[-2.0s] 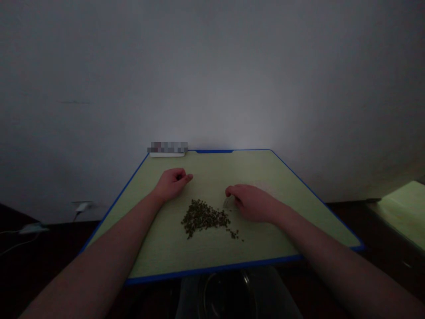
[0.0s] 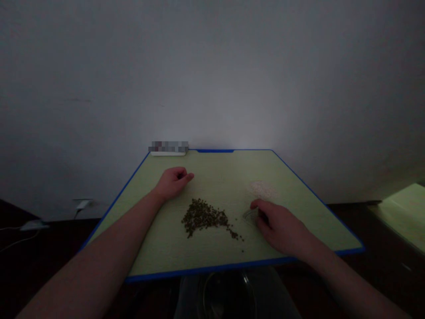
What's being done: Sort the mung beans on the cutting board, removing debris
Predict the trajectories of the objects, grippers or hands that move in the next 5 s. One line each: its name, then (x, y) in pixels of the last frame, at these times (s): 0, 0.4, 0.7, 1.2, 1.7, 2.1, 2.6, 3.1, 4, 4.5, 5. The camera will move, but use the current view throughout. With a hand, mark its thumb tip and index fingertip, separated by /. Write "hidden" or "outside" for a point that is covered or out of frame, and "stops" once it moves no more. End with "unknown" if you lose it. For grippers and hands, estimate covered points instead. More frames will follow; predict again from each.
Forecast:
clear plastic scraper: (250, 216) (243, 220) (241, 221) (240, 218) (238, 218) (240, 212) (244, 210) (234, 221) (235, 214) (231, 224) (234, 238)
right hand: (259, 216)/(250, 209) (253, 217)/(240, 215) (252, 219)/(241, 215) (251, 216)/(241, 211) (248, 217)/(237, 213) (250, 212)/(240, 205) (255, 209)/(244, 203) (247, 218)/(234, 214) (245, 213)/(234, 207) (242, 220)/(230, 217) (246, 236)/(234, 234)

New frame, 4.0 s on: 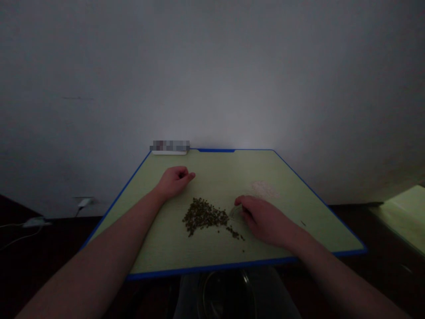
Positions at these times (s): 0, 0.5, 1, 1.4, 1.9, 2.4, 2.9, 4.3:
clear plastic scraper: (236, 214) (232, 223) (235, 238) (238, 251) (234, 229) (218, 234) (230, 257) (257, 216)
right hand: (247, 213)/(235, 207) (243, 220)/(231, 216) (247, 236)/(236, 234) (252, 252)/(240, 249) (244, 227)/(235, 223) (229, 231)/(216, 230) (243, 254)/(227, 252) (265, 217)/(259, 209)

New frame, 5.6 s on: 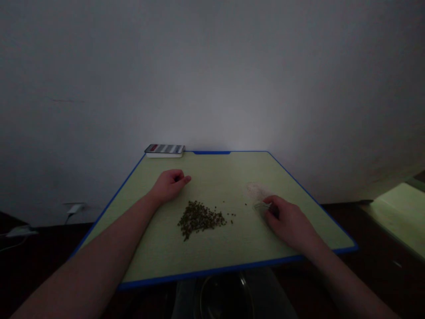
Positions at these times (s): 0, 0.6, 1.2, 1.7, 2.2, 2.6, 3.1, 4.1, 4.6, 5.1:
clear plastic scraper: (262, 209) (233, 206) (244, 214) (240, 228) (255, 221) (250, 218) (244, 224) (217, 204) (226, 196) (237, 207)
right hand: (267, 211)/(263, 205) (243, 207)/(236, 200) (251, 215)/(244, 208) (248, 229)/(242, 221) (261, 220)/(255, 212) (255, 218)/(250, 211) (254, 224)/(245, 218) (227, 197)/(217, 196) (233, 195)/(227, 189) (241, 207)/(234, 199)

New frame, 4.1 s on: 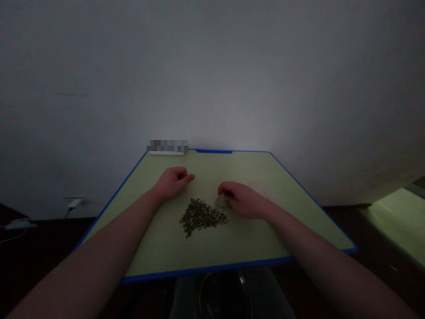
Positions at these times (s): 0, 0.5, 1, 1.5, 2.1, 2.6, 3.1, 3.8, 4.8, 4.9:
clear plastic scraper: (220, 202) (229, 195) (240, 206) (241, 234) (242, 228) (239, 228) (249, 211) (236, 219) (234, 215) (237, 214)
right hand: (230, 196)/(220, 195) (236, 194)/(230, 188) (244, 206)/(237, 198) (246, 229)/(237, 217) (246, 224)/(237, 213) (243, 222)/(234, 211) (255, 208)/(247, 200) (241, 216)/(231, 208) (239, 211)/(230, 204) (242, 208)/(234, 200)

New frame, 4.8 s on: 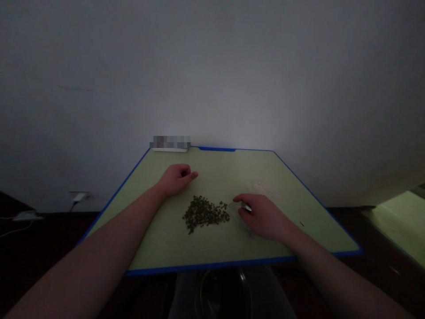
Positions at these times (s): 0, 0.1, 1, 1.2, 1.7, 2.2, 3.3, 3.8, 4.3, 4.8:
clear plastic scraper: (237, 213) (239, 212) (201, 187) (208, 194) (228, 203) (238, 208) (247, 205) (254, 202) (239, 213) (233, 219)
left hand: (197, 173)/(186, 180) (197, 173)/(186, 179) (192, 166)/(184, 176) stops
right hand: (242, 209)/(233, 201) (245, 205)/(236, 198) (206, 182)/(198, 188) (210, 188)/(202, 195) (230, 198)/(221, 204) (245, 203)/(237, 203) (255, 206)/(245, 204) (260, 201)/(251, 198) (246, 208)/(234, 208) (240, 213)/(229, 214)

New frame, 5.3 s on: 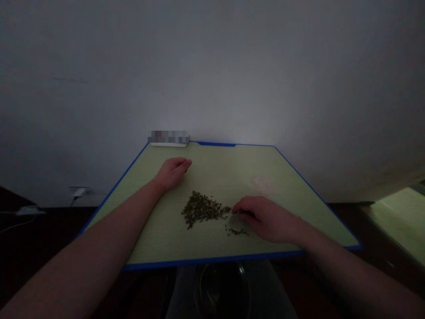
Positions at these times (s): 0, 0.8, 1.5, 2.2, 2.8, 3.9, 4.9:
clear plastic scraper: (237, 222) (243, 210) (235, 216) (227, 216) (226, 217) (225, 219) (242, 222)
right hand: (244, 216)/(232, 216) (250, 209)/(241, 206) (241, 212)/(229, 212) (232, 210)/(220, 210) (233, 211)/(220, 212) (233, 212)/(222, 213) (250, 219)/(240, 217)

